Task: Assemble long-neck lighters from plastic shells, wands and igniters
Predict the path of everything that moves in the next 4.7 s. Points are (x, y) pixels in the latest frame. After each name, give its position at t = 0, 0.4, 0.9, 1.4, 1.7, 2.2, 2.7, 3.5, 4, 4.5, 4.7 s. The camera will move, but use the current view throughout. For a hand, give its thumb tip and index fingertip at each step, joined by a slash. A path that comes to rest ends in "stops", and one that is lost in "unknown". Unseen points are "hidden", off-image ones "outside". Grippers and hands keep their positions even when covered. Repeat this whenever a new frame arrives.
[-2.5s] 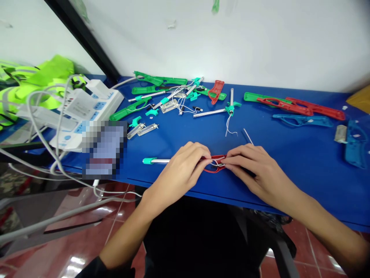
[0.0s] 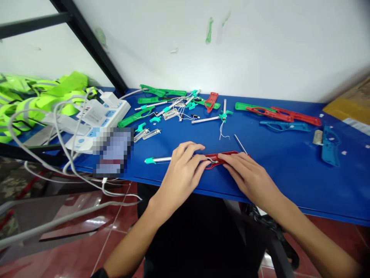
left hand: (208, 161)/(210, 160) (209, 162)/(211, 163) (207, 161)/(210, 163) (208, 162)/(211, 163) (211, 162)/(214, 163) (215, 174)/(215, 166) (186, 164)/(191, 159) (186, 162)/(191, 156) (184, 163)/(194, 158) (185, 161)/(192, 157) (186, 161)/(191, 160)
right hand: (227, 166)/(217, 155) (229, 166)/(216, 157) (229, 165)/(219, 159) (228, 165)/(219, 160) stops

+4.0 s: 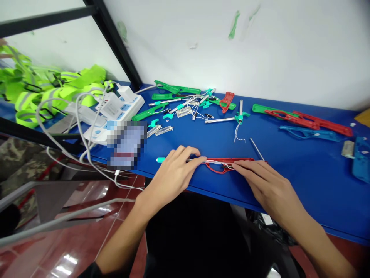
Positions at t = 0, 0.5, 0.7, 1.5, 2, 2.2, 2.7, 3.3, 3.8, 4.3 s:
red plastic lighter shell: (226, 164) (226, 163) (226, 163) (228, 164) (215, 165) (216, 165) (222, 164) stops
right hand: (249, 174)/(232, 166) (246, 174)/(231, 166) (248, 174)/(232, 166) (242, 172)/(240, 159) (219, 161)/(216, 162) (221, 163)/(216, 162) (220, 157)/(217, 161) (224, 164)/(221, 167) (227, 165)/(220, 167) (223, 165)/(220, 168)

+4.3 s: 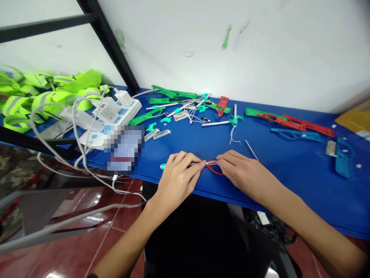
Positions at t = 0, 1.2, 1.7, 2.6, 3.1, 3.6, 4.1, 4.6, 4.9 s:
red plastic lighter shell: (217, 167) (232, 165) (235, 159) (233, 160) (233, 160) (229, 159) (226, 159) stops
metal wand with teal tip: (182, 164) (187, 165) (186, 155) (192, 154) (192, 154) (192, 154) (177, 154) (175, 153) (174, 155)
small green plastic trigger: hidden hidden hidden hidden hidden (230, 139) (222, 164) (220, 159) (219, 160)
left hand: (201, 167)/(207, 165) (210, 171)/(209, 155) (237, 168)/(235, 151) (217, 101)/(215, 105) (241, 121)/(246, 115) (241, 131)/(232, 135) (217, 160)/(218, 160) (215, 155)/(213, 158) (214, 155)/(214, 158)

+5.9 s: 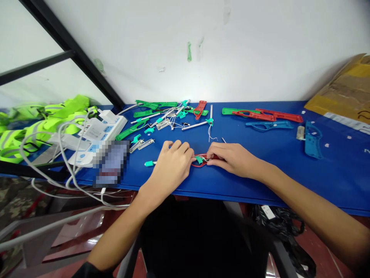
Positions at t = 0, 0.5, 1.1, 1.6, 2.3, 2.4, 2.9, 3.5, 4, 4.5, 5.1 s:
red plastic lighter shell: (206, 159) (208, 161) (207, 166) (207, 166) (206, 167) (206, 167) (207, 166) (210, 162) stops
metal wand with teal tip: (156, 163) (153, 171) (149, 175) (155, 174) (156, 175) (157, 175) (156, 174) (155, 175) (158, 173) (159, 174) (160, 176)
left hand: (193, 156)/(190, 159) (199, 158)/(195, 162) (193, 162)/(198, 159) (190, 161)/(196, 161) stops
right hand: (208, 162)/(210, 162) (209, 164)/(211, 162) (207, 166)/(199, 161) (203, 165)/(202, 161) (199, 160)/(201, 164) (199, 160)/(202, 165) (200, 160)/(202, 163) (210, 164)/(211, 164) (209, 163)/(205, 162) (208, 162)/(209, 164) (210, 162)/(212, 164)

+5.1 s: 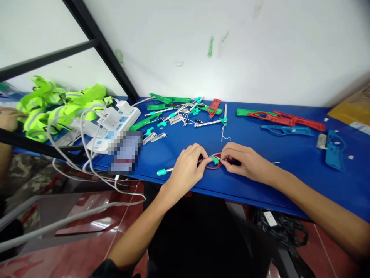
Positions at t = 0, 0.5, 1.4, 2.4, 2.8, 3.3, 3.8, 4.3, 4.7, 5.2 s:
red plastic lighter shell: (219, 161) (218, 160) (209, 161) (209, 164) (211, 164) (204, 162) (222, 158) stops
screwdriver with clear purple handle: (253, 158) (253, 158) (253, 158) (253, 158) (253, 158) (253, 158) (242, 166) (252, 160) (258, 156) (264, 153)
left hand: (210, 157)/(207, 160) (207, 160)/(211, 161) (209, 167)/(209, 160) (209, 167)/(207, 156) (209, 167)/(207, 156) (204, 162)/(204, 159) (211, 165)/(210, 158) (211, 157)/(209, 160) (211, 156)/(210, 160) (216, 157)/(211, 159)
right hand: (222, 161)/(223, 163) (220, 160)/(219, 160) (213, 166)/(208, 161) (211, 159)/(211, 163) (215, 158)/(214, 164) (213, 162)/(211, 166) (235, 164)/(229, 158) (228, 161)/(225, 162) stops

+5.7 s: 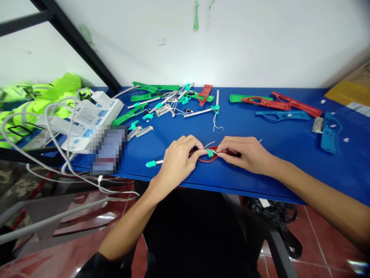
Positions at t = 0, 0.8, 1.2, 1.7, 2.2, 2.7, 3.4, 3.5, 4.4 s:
red plastic lighter shell: (214, 153) (213, 151) (212, 151) (212, 152) (208, 152) (201, 153) stops
metal wand with teal tip: (160, 162) (160, 157) (159, 157) (158, 157) (158, 159) (149, 163) (149, 165) (147, 165) (151, 161)
small green plastic trigger: (210, 154) (208, 152) (208, 151) (208, 152) (203, 153) (194, 155) (197, 156) stops
left hand: (206, 149)/(203, 152) (201, 150)/(204, 151) (202, 147)/(206, 151) (205, 163)/(204, 149) (199, 163)/(201, 146) (196, 164)/(194, 146) (194, 164)/(192, 155) (194, 163)/(191, 156) (191, 160)/(192, 155)
right hand: (220, 154)/(216, 155) (218, 153)/(216, 153) (217, 153)/(216, 153) (217, 153)/(215, 152) (215, 159)/(202, 153) (206, 148)/(197, 140) (208, 148)/(198, 152) stops

